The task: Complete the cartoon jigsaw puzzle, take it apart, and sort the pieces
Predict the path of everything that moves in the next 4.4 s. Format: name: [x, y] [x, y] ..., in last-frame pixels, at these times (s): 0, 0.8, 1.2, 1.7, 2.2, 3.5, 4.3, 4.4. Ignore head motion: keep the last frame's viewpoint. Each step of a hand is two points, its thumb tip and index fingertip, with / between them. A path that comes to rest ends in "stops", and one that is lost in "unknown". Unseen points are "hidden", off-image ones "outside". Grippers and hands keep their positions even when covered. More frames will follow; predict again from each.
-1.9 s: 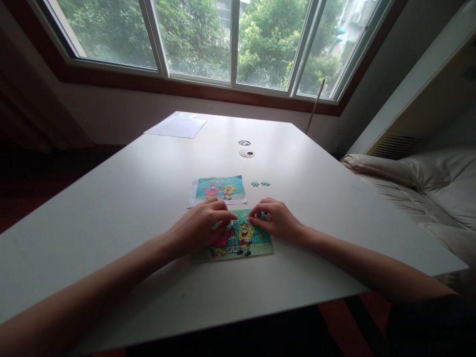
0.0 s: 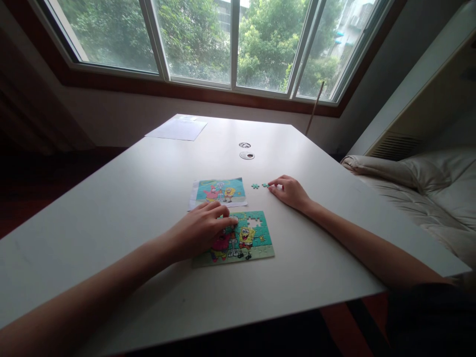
teal jigsaw piece: [266, 185] [255, 207] [248, 217] [249, 220] hidden hidden hidden hidden
teal jigsaw piece: [255, 186] [255, 186] [255, 186] [255, 186] [254, 185] [262, 214] [249, 215] [249, 214]
left hand: [225, 225]/[237, 225] [233, 236]/[246, 232] [231, 236]/[246, 232] [233, 236]/[247, 233] [236, 234]/[248, 225] [238, 233]/[248, 223] [244, 218]/[245, 218] [243, 217]/[244, 216]
right hand: [272, 189]/[270, 187] [258, 204]/[253, 202] [251, 218]/[248, 217] [251, 221]/[249, 218] [261, 187]/[258, 186] [267, 215]/[264, 215] [260, 219]/[258, 218] [261, 218]/[258, 216]

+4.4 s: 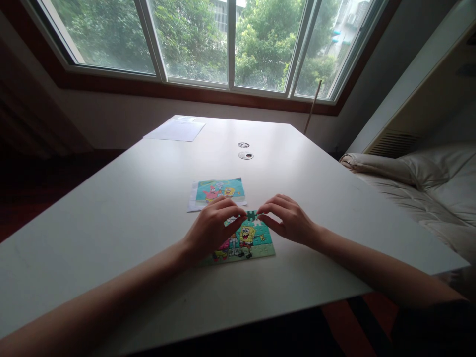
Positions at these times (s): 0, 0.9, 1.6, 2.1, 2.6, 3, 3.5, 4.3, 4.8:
left hand: [245, 218]/[246, 217] [244, 228]/[253, 221] [247, 230]/[255, 224] [247, 230]/[254, 225] [238, 233]/[248, 224] [226, 243]/[234, 222] [228, 244]/[234, 222] [208, 211]/[212, 195] [203, 196]/[201, 185]
right hand: [263, 219]/[259, 217] [266, 220]/[265, 220] [265, 220]/[265, 221] [261, 219]/[263, 217] [265, 218]/[266, 218] [271, 221]/[269, 220] [270, 224]/[265, 224] [272, 221]/[266, 219] [272, 216]/[267, 214]

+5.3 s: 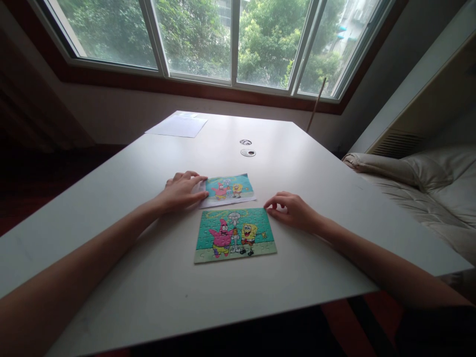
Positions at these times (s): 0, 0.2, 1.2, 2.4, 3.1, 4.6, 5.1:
cartoon reference picture sheet: [227, 190] [227, 189] [242, 187] [242, 187] [228, 181] stops
left hand: [207, 192]/[207, 179] [208, 191]/[207, 182] [219, 193]/[220, 195] [218, 191]/[219, 192] [208, 185]/[206, 183] [207, 192]/[203, 184] [210, 195]/[206, 185]
right hand: [272, 211]/[266, 210] [272, 211]/[266, 210] [272, 194]/[272, 197] [271, 194]/[272, 199] [272, 201]/[273, 203] [270, 232]/[263, 211] [269, 233]/[263, 211]

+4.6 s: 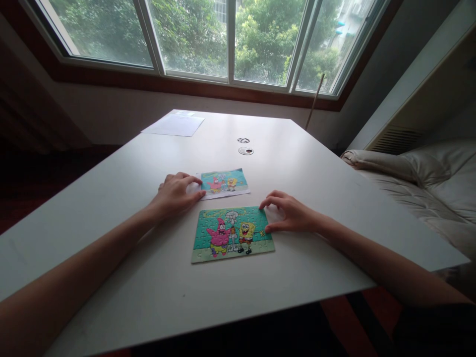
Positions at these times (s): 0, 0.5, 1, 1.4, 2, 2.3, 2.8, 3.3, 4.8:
cartoon jigsaw puzzle board: [233, 233] [233, 233] [236, 234] [245, 229] [260, 216] [275, 212] [342, 191] [360, 187] [345, 190]
cartoon reference picture sheet: [222, 183] [225, 185] [328, 163] stops
left hand: [205, 192]/[201, 184] [208, 195]/[204, 185] [197, 219]/[206, 195] [213, 245]/[221, 207] [234, 235]/[233, 205] [231, 220]/[226, 195] [223, 214]/[223, 199] [239, 213]/[241, 196] unknown
right hand: [268, 232]/[261, 211] [268, 233]/[261, 211] [267, 241]/[257, 211] [275, 235]/[264, 206] [274, 220]/[266, 201] [279, 219]/[274, 202] [346, 196]/[336, 185] [291, 207]/[279, 183] [353, 190]/[350, 181]

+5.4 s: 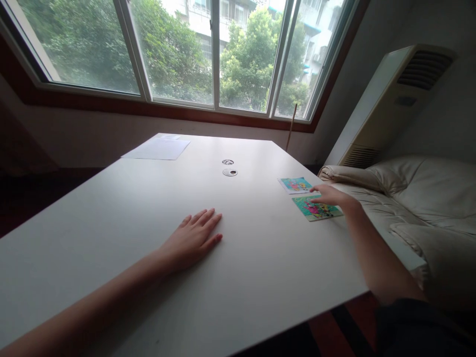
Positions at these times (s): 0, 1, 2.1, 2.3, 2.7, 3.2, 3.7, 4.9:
right hand: [311, 201]/[308, 192] [242, 228]/[246, 205] stops

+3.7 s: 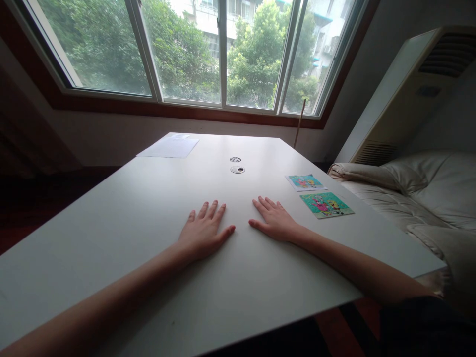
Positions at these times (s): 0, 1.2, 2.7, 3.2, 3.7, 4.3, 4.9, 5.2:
cartoon jigsaw puzzle board: [327, 205] hidden hidden hidden [276, 206] [239, 216] [225, 212] [206, 219]
teal jigsaw piece: hidden hidden hidden hidden hidden hidden [241, 198] [226, 199]
teal jigsaw piece: hidden hidden hidden hidden hidden hidden [243, 200] [228, 202]

